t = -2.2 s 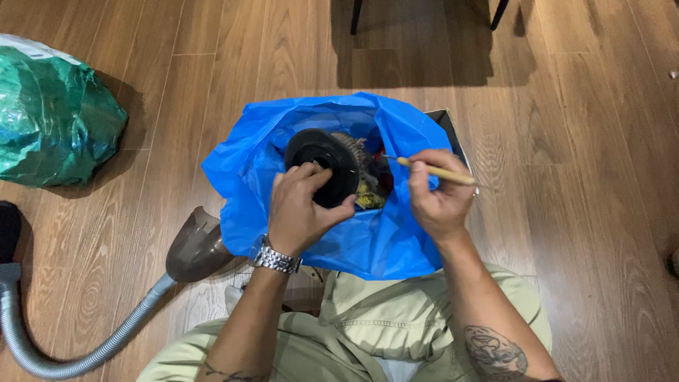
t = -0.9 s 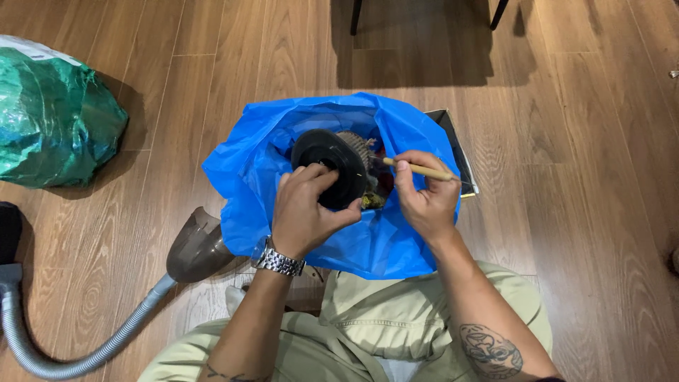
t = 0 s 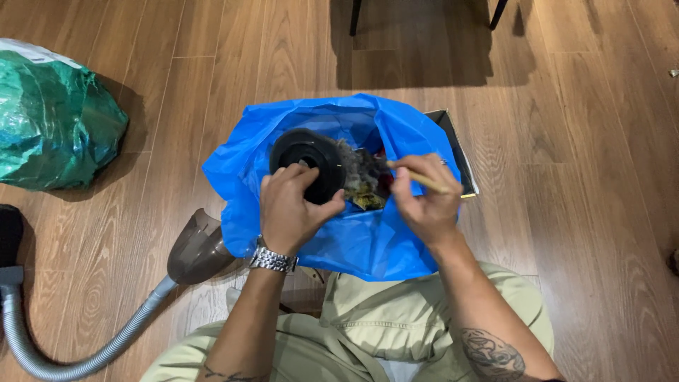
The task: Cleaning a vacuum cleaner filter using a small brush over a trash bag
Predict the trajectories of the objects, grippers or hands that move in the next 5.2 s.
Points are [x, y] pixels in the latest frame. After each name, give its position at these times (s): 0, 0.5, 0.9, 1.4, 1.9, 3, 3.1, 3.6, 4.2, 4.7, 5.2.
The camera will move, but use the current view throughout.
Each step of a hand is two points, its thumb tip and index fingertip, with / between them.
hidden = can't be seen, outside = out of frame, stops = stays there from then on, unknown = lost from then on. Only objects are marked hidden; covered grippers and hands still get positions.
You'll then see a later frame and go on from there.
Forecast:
pleated vacuum filter with black rim: [313, 162] [330, 164] [331, 166] [332, 159] [333, 159] [321, 161] [313, 159] [323, 160] [324, 161] [329, 161] [318, 159]
wooden-handled metal pick: [422, 179] [423, 160] [421, 155] [429, 158] [409, 162] [407, 175] [421, 177] [409, 165] [405, 172] [419, 157] [425, 167]
left hand: [343, 195]/[320, 176] [357, 202]/[339, 184] [355, 207]/[337, 185] [343, 203]/[331, 170] [347, 185]/[337, 175] [350, 191]/[329, 174] [343, 185]/[321, 170] [349, 192]/[328, 171] [353, 194]/[330, 170] [356, 196]/[335, 171] [347, 192]/[326, 170]
right hand: [399, 166]/[393, 165] [406, 154]/[400, 156] [402, 150]/[396, 154] [412, 150]/[405, 153] [393, 159]/[386, 160] [389, 168]/[386, 169] [401, 165]/[396, 166] [394, 160]/[388, 161] [388, 167]/[384, 165] [404, 151]/[395, 153] [407, 161]/[400, 160]

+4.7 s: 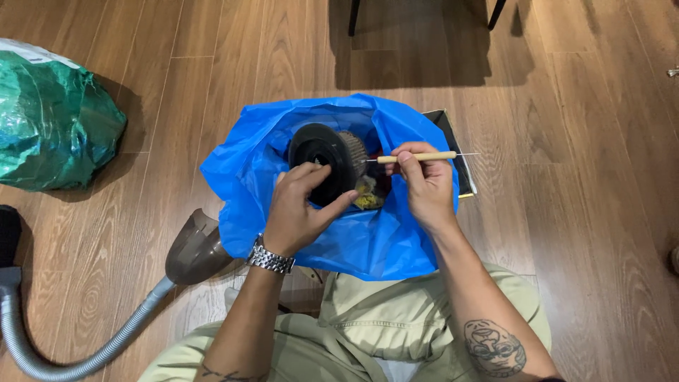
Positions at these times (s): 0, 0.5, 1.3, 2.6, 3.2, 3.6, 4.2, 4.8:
wooden-handled metal pick: [417, 157] [423, 168] [418, 163] [426, 158] [401, 174] [413, 167] [414, 163] [408, 165]
left hand: [354, 197]/[334, 172] [346, 193]/[325, 171] [355, 197]/[333, 171] [353, 202]/[337, 176] [347, 204]/[329, 178] [349, 203]/[331, 177] [345, 210]/[329, 187] [342, 190]/[335, 179]
right hand: [402, 151]/[394, 153] [405, 161]/[398, 161] [401, 156]/[392, 158] [410, 150]/[404, 152] [383, 169]/[379, 165] [395, 160]/[386, 161] [400, 158]/[391, 160] [391, 162]/[384, 162]

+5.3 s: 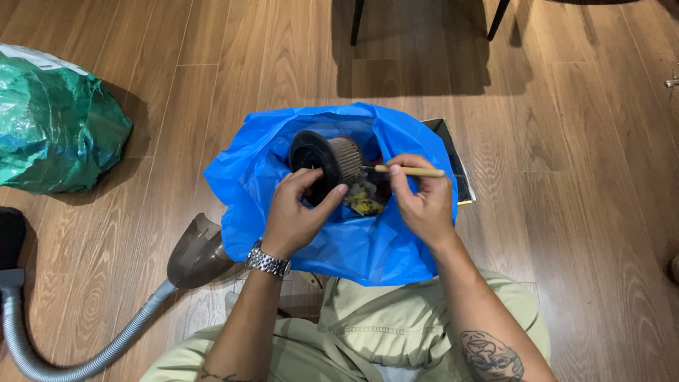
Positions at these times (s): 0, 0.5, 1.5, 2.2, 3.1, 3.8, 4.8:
pleated vacuum filter with black rim: [327, 164] [316, 162] [323, 161] [317, 159] [318, 160] [323, 161] [311, 157]
wooden-handled metal pick: [410, 171] [405, 187] [411, 169] [402, 173] [402, 172] [416, 167] [425, 157]
right hand: [394, 167]/[387, 167] [387, 175]/[381, 173] [395, 164]/[389, 166] [387, 169]/[381, 168] [388, 168]/[380, 169] [401, 160]/[392, 161] [420, 147]/[408, 153]

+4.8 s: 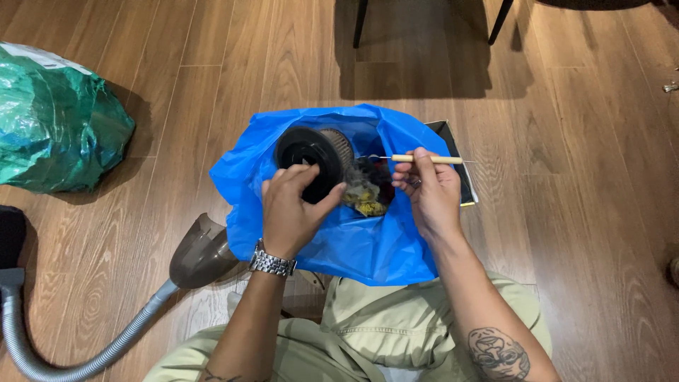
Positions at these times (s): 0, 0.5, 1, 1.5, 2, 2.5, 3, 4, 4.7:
pleated vacuum filter with black rim: [314, 159] [308, 155] [299, 162] [301, 162] [292, 160] [294, 165] [289, 171] [281, 179] [297, 192]
wooden-handled metal pick: [426, 159] [420, 157] [420, 162] [411, 154] [387, 215] [364, 273] [342, 329] [345, 311] hidden
small wooden brush: hidden [301, 278] [301, 278] [301, 278] [294, 271] [287, 265] [291, 276] [301, 304] [435, 152]
left hand: [342, 190]/[323, 179] [313, 171]/[311, 178] [298, 174]/[307, 187] [297, 180]/[308, 187] [277, 159]/[296, 164] [277, 161]/[286, 163] [288, 176]/[289, 180] [289, 191]/[284, 185] [309, 214]/[298, 203]
right hand: [421, 150]/[409, 155] [413, 151]/[403, 150] [419, 156]/[412, 154] [421, 150]/[403, 145] [320, 293]/[317, 295] [308, 280]/[318, 287] [349, 342]/[340, 329] [354, 334]/[349, 311] [436, 206]/[454, 199]

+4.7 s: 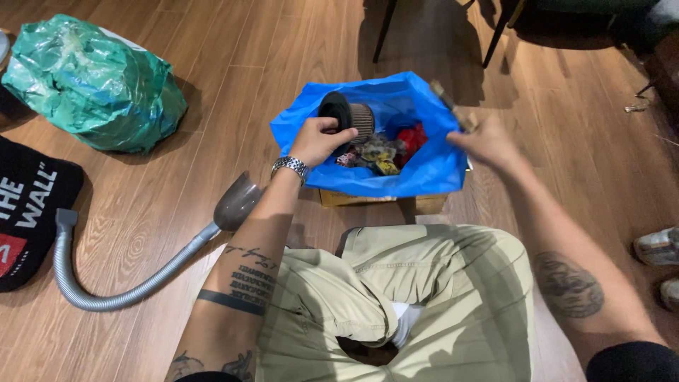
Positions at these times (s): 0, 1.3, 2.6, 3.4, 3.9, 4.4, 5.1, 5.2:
pleated vacuum filter with black rim: [348, 121] [357, 119] [367, 113] [366, 113] [365, 99] [372, 110] [365, 114] [364, 113]
wooden-handled metal pick: hidden [444, 99] [423, 143] [415, 140] [451, 113] [425, 123] [416, 140] [417, 139]
small wooden brush: [450, 105] [420, 112] [424, 126] [414, 123] [459, 106] [425, 112] [416, 124] [423, 121]
blue plastic trash bag: [377, 140] [383, 137] [383, 137] [383, 137] [386, 131] [397, 130] stops
left hand: [357, 136]/[346, 134] [357, 107]/[350, 121] [371, 108]/[366, 125] [373, 114]/[367, 125] [376, 110]/[366, 112] [377, 91]/[364, 111] [371, 108]/[363, 118] [368, 107]/[364, 119]
right hand: [449, 146]/[463, 142] [424, 120]/[423, 110] [423, 132]/[419, 126] [414, 132]/[412, 124] [458, 117]/[452, 106] [421, 116]/[413, 106] [413, 130]/[409, 121] [420, 133]/[417, 120]

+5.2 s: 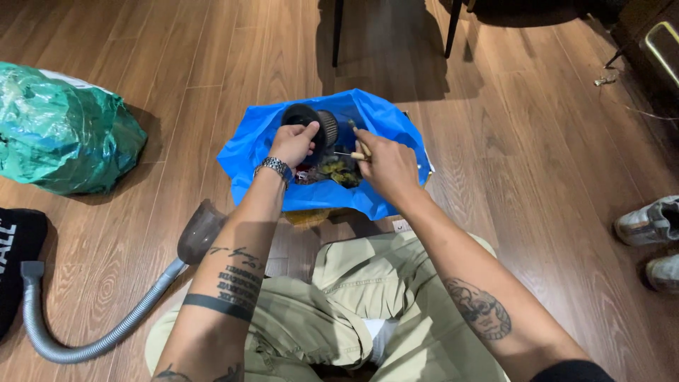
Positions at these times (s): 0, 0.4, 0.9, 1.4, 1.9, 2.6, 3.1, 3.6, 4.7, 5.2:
pleated vacuum filter with black rim: [313, 129] [311, 129] [306, 130] [306, 130] [303, 134] [304, 136] [298, 130] [304, 139] [315, 125] [310, 128]
wooden-handled metal pick: [359, 156] [361, 157] [356, 162] [353, 168] [347, 164] [347, 162] [387, 133] [346, 163] [356, 153] [355, 150]
small wooden brush: [360, 138] [355, 140] [351, 143] [346, 153] [344, 148] [345, 146] [375, 129] [343, 149] [360, 139] [351, 137]
left hand: [315, 124]/[315, 135] [313, 133]/[314, 143] [312, 137]/[309, 138] [311, 139]/[306, 140] [304, 124]/[306, 141] [300, 131]/[306, 144] [304, 133]/[302, 140] [303, 127]/[302, 139] [321, 127]/[319, 135] [316, 132]/[314, 134]
right hand: [359, 150]/[357, 136] [353, 144]/[347, 135] [356, 150]/[350, 141] [345, 158]/[337, 147] [343, 156]/[340, 143] [343, 153]/[342, 140] [372, 128]/[375, 124] [343, 151]/[340, 142] [356, 140]/[356, 134] [348, 139]/[340, 132]

